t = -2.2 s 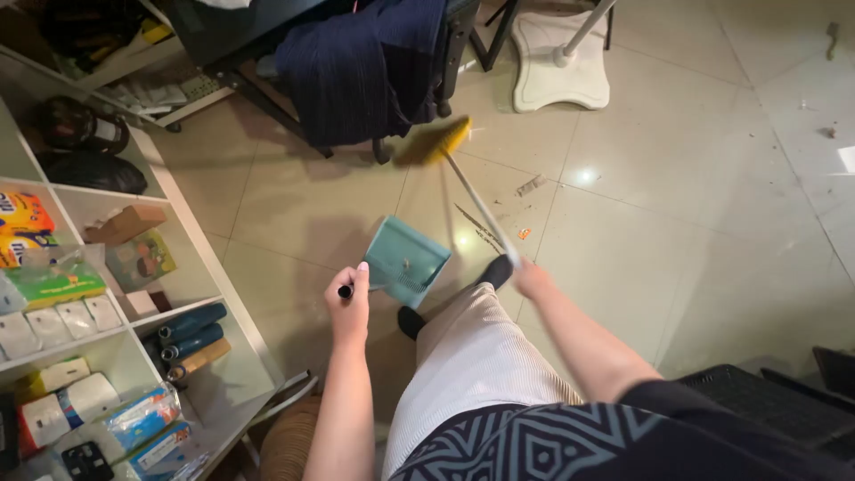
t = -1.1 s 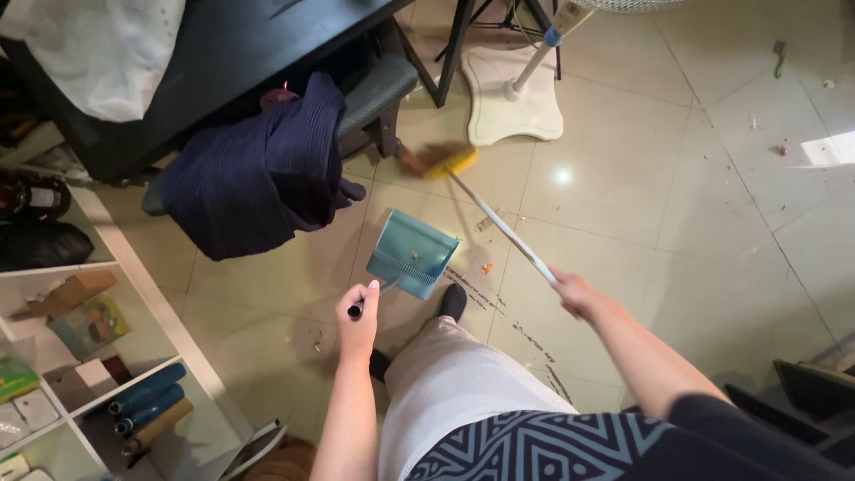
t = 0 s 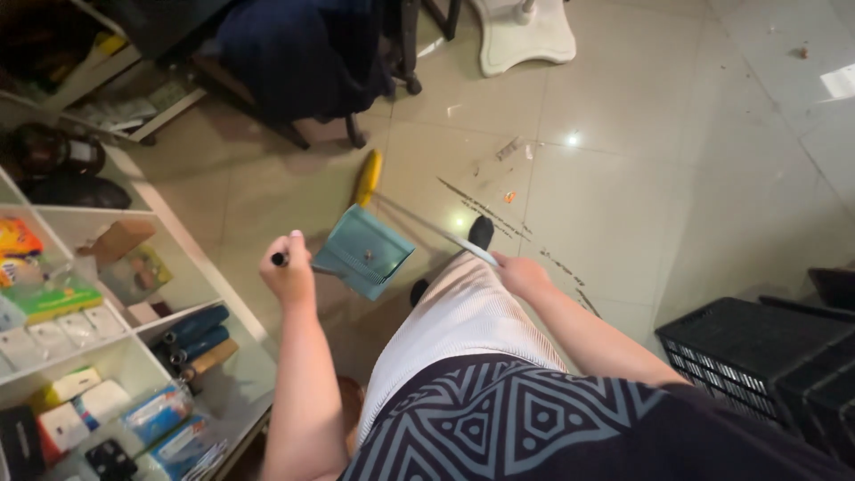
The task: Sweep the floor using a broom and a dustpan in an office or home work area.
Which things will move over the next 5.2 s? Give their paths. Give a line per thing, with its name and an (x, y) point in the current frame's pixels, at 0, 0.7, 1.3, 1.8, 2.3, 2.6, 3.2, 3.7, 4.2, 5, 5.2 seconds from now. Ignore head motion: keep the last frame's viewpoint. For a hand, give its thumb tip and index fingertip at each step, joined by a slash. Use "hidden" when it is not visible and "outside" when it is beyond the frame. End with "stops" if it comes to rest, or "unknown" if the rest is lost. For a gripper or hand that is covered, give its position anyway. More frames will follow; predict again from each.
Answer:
yellow broom with white handle: (417, 219) (457, 221) (598, 226) (523, 170) (676, 124) (552, 96) (697, 102) (687, 201) (639, 183) (686, 81) (728, 109)
blue long-handled dustpan: (362, 253) (292, 292) (396, 236) (477, 183) (492, 127) (505, 119) (553, 105) (610, 60) outside outside outside
left hand: (294, 234)/(302, 256) (190, 296)/(213, 315) (324, 210)/(323, 237) (425, 130)/(414, 153) (451, 99)/(439, 121) (462, 93)/(450, 115) (522, 70)/(504, 85) (609, 24)/(587, 32) outside outside outside
right hand: (497, 267)/(490, 252) (547, 288)/(548, 281) (672, 264)/(686, 264) (589, 201)/(605, 210) (738, 166)/(753, 178) (616, 138)/(617, 149) (743, 165)/(749, 175) (754, 243)/(762, 251) (614, 292)/(607, 296) (653, 108)/(655, 113) (686, 151)/(685, 152)

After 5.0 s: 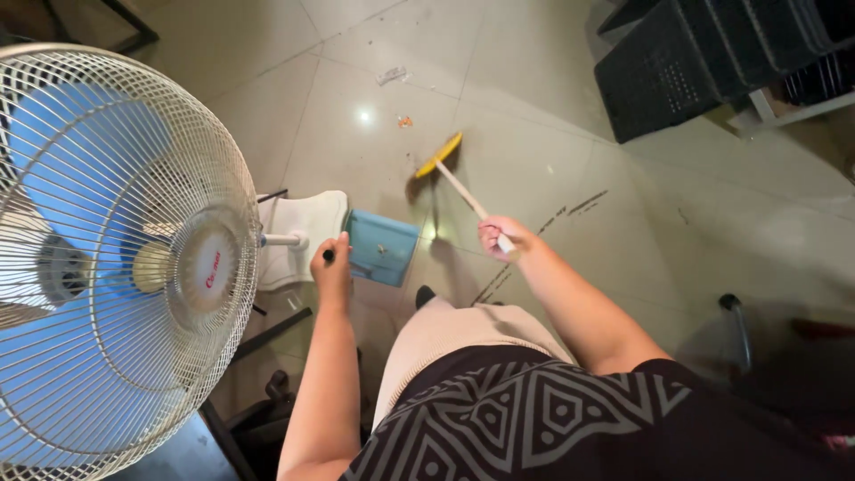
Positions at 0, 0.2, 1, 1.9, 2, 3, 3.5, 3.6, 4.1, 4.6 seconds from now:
yellow broom with white handle: (460, 188) (507, 172) (532, 78) outside outside outside outside outside outside outside
blue long-handled dustpan: (379, 249) (388, 241) (455, 115) outside outside outside outside outside outside outside
left hand: (342, 236)/(343, 253) (349, 222)/(351, 241) (416, 94)/(417, 115) outside outside outside outside outside outside outside
right hand: (481, 223)/(488, 224) (545, 221)/(547, 225) (573, 119)/(573, 118) outside outside outside outside outside outside outside

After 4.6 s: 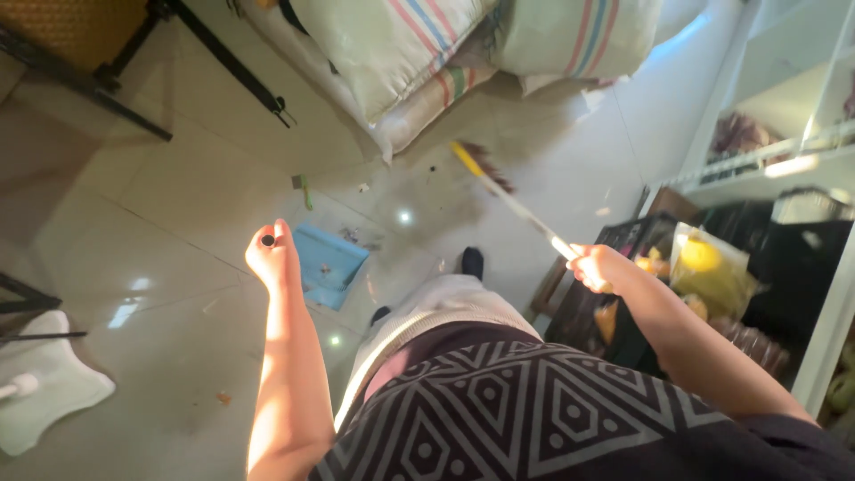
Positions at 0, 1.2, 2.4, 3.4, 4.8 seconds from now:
yellow broom with white handle: (509, 200) (488, 155) (359, 262) (348, 219) (232, 112)
blue long-handled dustpan: (325, 266) (417, 208) (288, 353) (250, 382) (150, 163)
left hand: (279, 222)/(273, 250) (377, 217)/(380, 242) (237, 341)/(246, 363) (184, 385)/(196, 412) (74, 225)/(106, 231)
right hand: (568, 265)/(561, 258) (534, 200)/(530, 200) (464, 274)/(455, 264) (409, 230)/(410, 231) (290, 96)/(280, 106)

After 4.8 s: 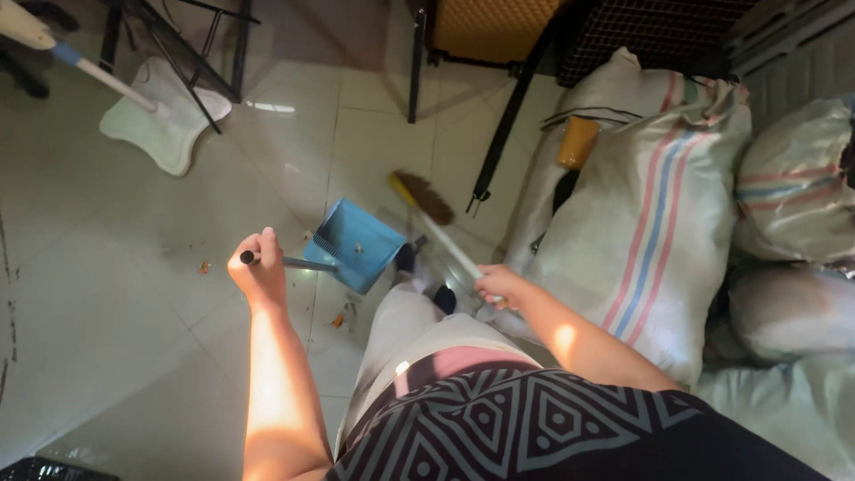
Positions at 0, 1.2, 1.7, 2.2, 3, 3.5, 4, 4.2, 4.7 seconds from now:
yellow broom with white handle: (441, 237) (333, 89) (291, 18) (277, 51) (205, 171) (282, 115) (203, 155) (246, 181) (360, 254)
blue long-handled dustpan: (353, 247) (233, 170) (207, 131) (210, 107) (203, 245) (197, 314) (159, 322) (117, 337) (224, 382)
left hand: (269, 231)/(275, 254) (189, 175)/(194, 201) (199, 134)/(209, 152) (208, 143)/(219, 156) (179, 259)/(201, 269) (155, 369)/(185, 368) (194, 421)/(205, 413) (255, 410)/(261, 399) (377, 370)/(377, 360)
right hand: (478, 286)/(467, 271) (376, 124)/(370, 117) (334, 59)/(327, 58) (346, 82)/(339, 80) (276, 151)/(272, 154) (320, 124)/(322, 114) (264, 104)/(271, 87) (275, 80)/(288, 63) (337, 211)/(341, 209)

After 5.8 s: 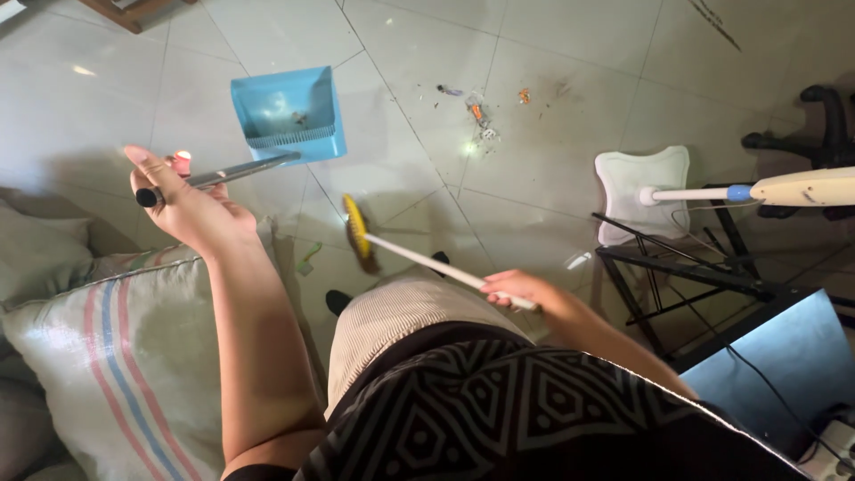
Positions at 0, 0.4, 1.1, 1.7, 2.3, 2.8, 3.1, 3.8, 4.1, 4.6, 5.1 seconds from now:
yellow broom with white handle: (421, 259) (526, 215) (430, 225) (405, 213) (267, 210) (385, 134) (275, 103) (479, 66) (366, 12) (523, 92) outside
blue long-handled dustpan: (289, 119) (300, 130) (231, 165) (169, 144) outside (13, 63) outside outside outside outside outside
left hand: (129, 158)/(167, 169) (135, 174)/(160, 173) (66, 260)/(117, 267) (9, 235)/(55, 232) outside outside outside outside outside outside outside
right hand: (505, 287)/(501, 283) (582, 262)/(576, 257) (497, 250)/(494, 249) (489, 272)/(483, 262) (348, 222)/(349, 218) (450, 184)/(458, 176) (352, 138)/(354, 134) (556, 125)/(566, 125) (426, 59)/(426, 64) (556, 161)/(559, 171) (485, 11)/(485, 16)

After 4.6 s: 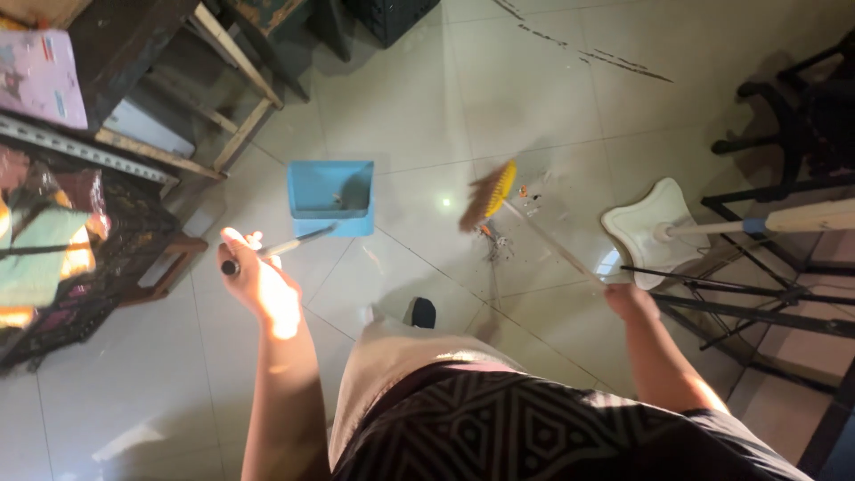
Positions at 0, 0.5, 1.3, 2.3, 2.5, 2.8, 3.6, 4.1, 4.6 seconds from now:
yellow broom with white handle: (541, 234) (431, 137) (504, 53) (680, 100) (629, 138) (576, 170) (546, 169) (517, 169) (508, 240)
blue long-handled dustpan: (331, 199) (363, 94) outside (601, 4) (605, 8) (594, 17) (577, 58) (565, 80) (568, 82)
left hand: (223, 235)/(243, 243) (265, 60)/(276, 81) outside outside outside (582, 2)/(567, 2) (569, 39)/(560, 36) (549, 53)/(546, 53) (558, 58)/(556, 56)
right hand: (605, 290)/(608, 293) (487, 193)/(485, 192) (535, 134)/(535, 132) (638, 154)/(644, 153) (592, 188)/(593, 192) (529, 203)/(527, 212) (470, 152)/(468, 162) (459, 146)/(456, 146) (444, 204)/(441, 210)

